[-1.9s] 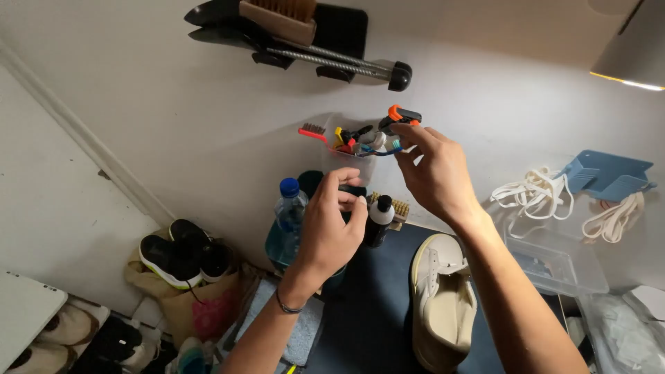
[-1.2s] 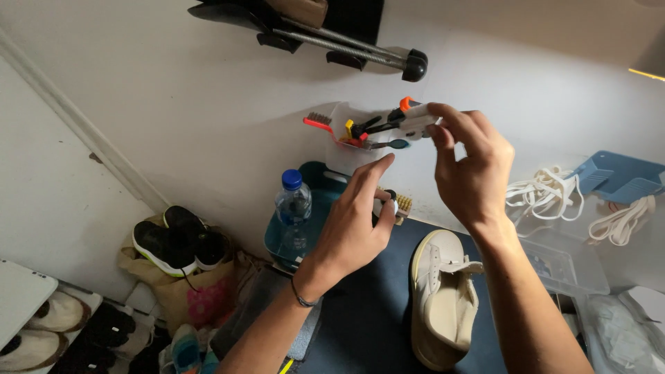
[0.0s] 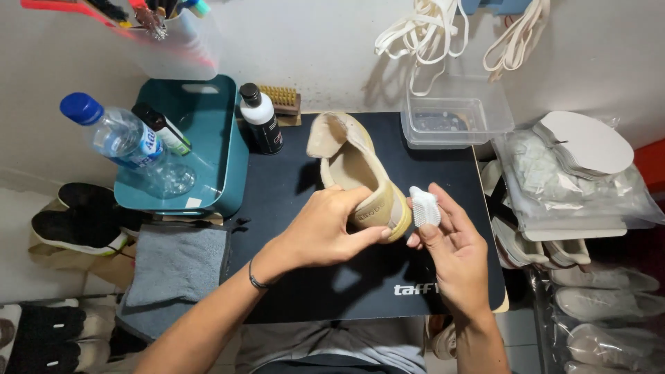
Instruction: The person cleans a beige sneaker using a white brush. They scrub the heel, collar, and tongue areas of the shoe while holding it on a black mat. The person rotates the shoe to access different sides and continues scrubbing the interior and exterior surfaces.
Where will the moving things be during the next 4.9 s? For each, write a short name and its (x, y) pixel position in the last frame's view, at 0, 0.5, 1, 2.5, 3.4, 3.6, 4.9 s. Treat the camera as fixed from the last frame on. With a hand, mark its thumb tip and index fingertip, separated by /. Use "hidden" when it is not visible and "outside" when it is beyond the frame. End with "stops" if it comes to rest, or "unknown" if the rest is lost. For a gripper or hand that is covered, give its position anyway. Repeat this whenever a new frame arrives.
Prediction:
beige sneaker: (359, 179) (370, 170) (390, 181) (396, 189) (373, 213) (355, 218) (355, 209)
white brush with black handle: (424, 212) (442, 205) (453, 233) (485, 215) (440, 191) (431, 189) (421, 187)
left hand: (388, 231)/(355, 224) (379, 198)/(411, 196) (410, 205)/(420, 211) (462, 210)/(424, 231) (369, 252)/(365, 197) (358, 244)/(355, 183) (394, 222)/(367, 173)
right hand: (423, 224)/(433, 186) (426, 221)/(454, 186) (447, 246)/(468, 230) (458, 198)/(450, 185) (422, 183)/(409, 211) (433, 194)/(420, 200) (423, 194)/(426, 170)

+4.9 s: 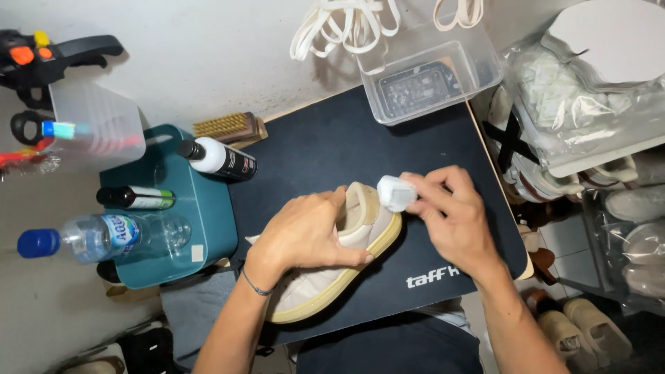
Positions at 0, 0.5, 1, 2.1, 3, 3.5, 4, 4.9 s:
white brush with black handle: (403, 194) (405, 188) (400, 185) (394, 202) (421, 184) (417, 192) (411, 204) (515, 109)
left hand: (372, 265)/(341, 199) (375, 258)/(342, 196) (374, 258)/(342, 196) (375, 263)/(343, 199) (374, 263)/(344, 197) (373, 264)/(345, 197) (374, 262)/(342, 198) (374, 262)/(365, 179)
right hand: (407, 203)/(403, 178) (410, 195)/(405, 175) (409, 193)/(404, 174) (402, 210)/(395, 191) (389, 208)/(408, 205) (368, 218)/(378, 193) (422, 214)/(423, 221) (476, 130)/(489, 144)

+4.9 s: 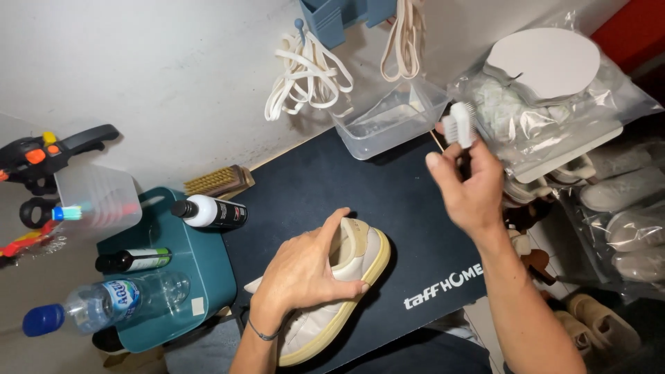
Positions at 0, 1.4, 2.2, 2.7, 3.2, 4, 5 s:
white brush with black handle: (461, 135) (400, 224) (394, 248) (386, 242) (390, 258) (397, 233) (402, 236)
left hand: (365, 288)/(347, 212) (376, 298)/(357, 218) (381, 303)/(360, 224) (380, 304)/(360, 228) (378, 304)/(359, 225) (375, 304)/(355, 223) (378, 296)/(360, 219)
right hand: (433, 156)/(447, 166) (406, 226)/(404, 215) (395, 247)/(392, 235) (391, 242)/(387, 230) (396, 256)/(392, 243) (409, 241)/(409, 230) (413, 246)/(417, 235)

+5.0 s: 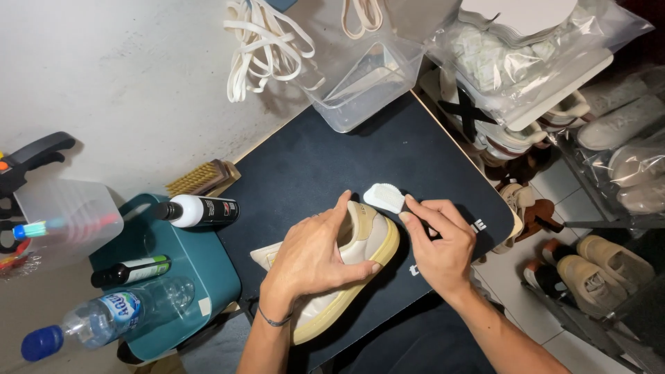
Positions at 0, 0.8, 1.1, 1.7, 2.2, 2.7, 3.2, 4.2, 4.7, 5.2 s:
white brush with black handle: (394, 203) (375, 236) (367, 241) (397, 201) (392, 204) (382, 225) (376, 244) (387, 193) (392, 193) (383, 214)
left hand: (376, 267)/(349, 193) (379, 266)/(349, 192) (378, 265)/(350, 190) (380, 267)/(352, 190) (377, 269)/(349, 194) (376, 267)/(349, 193) (377, 268)/(350, 192) (374, 233)/(353, 192) (370, 217)/(350, 229) (383, 260)/(355, 220)
right hand: (407, 211)/(409, 199) (390, 243)/(393, 228) (383, 244)/(384, 231) (408, 213)/(410, 199) (402, 217)/(403, 203) (393, 236)/(392, 219) (386, 249)/(383, 233) (398, 213)/(391, 211) (400, 212)/(393, 208) (393, 221)/(390, 209)

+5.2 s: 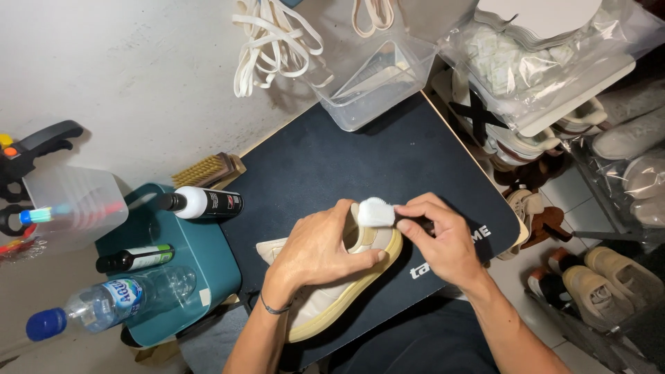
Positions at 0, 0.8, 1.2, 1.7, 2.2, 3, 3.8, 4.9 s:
beige sneaker: (339, 274) (335, 270) (333, 262) (338, 261) (338, 260) (338, 265) (338, 277) (355, 291)
white brush with black handle: (386, 215) (389, 200) (379, 205) (399, 194) (390, 195) (413, 181) (412, 208) (427, 233)
left hand: (382, 262)/(357, 219) (373, 257)/(339, 215) (372, 246)/(325, 214) (389, 234)/(350, 205) (391, 229)/(346, 201) (371, 233)/(357, 232) (394, 251)/(396, 259) (396, 277)/(417, 237)
right hand: (395, 223)/(393, 210) (409, 211)/(404, 198) (396, 218)/(391, 206) (417, 206)/(414, 198) (409, 206)/(404, 199) (426, 193)/(421, 182) (433, 212)/(422, 205) (429, 211)/(445, 222)

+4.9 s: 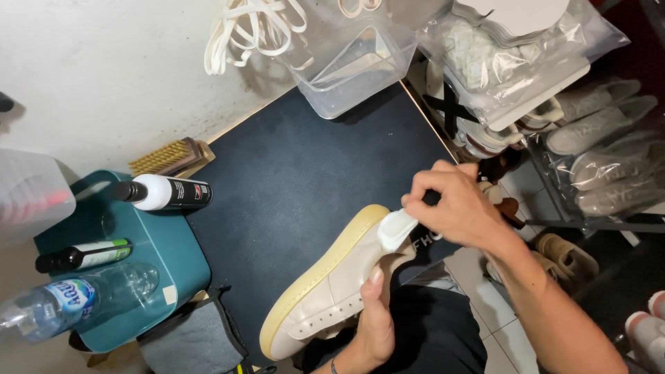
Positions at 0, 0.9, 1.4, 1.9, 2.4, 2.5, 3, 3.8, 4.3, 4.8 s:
beige sneaker: (332, 283) (337, 279) (326, 281) (319, 273) (316, 276) (316, 278) stops
white brush with black handle: (403, 223) (409, 205) (397, 228) (401, 228) (388, 215) (380, 206) (372, 225) (395, 222) (395, 223) (387, 181)
left hand: (374, 267)/(394, 227) (378, 281)/(387, 225) (339, 275)/(373, 247) (340, 250)/(371, 221) (342, 253)/(378, 228) (342, 254)/(377, 229) (340, 256)/(373, 225) (343, 253)/(381, 226) (346, 251)/(380, 226) (355, 254)/(380, 221)
right hand: (405, 202)/(420, 212) (424, 184)/(432, 197) (402, 200)/(413, 218) (390, 199)/(408, 213) (374, 189)/(390, 196) (376, 182)/(393, 191) (374, 197)/(396, 207) (408, 197)/(420, 217) (403, 195)/(420, 218) (375, 233)/(381, 199)

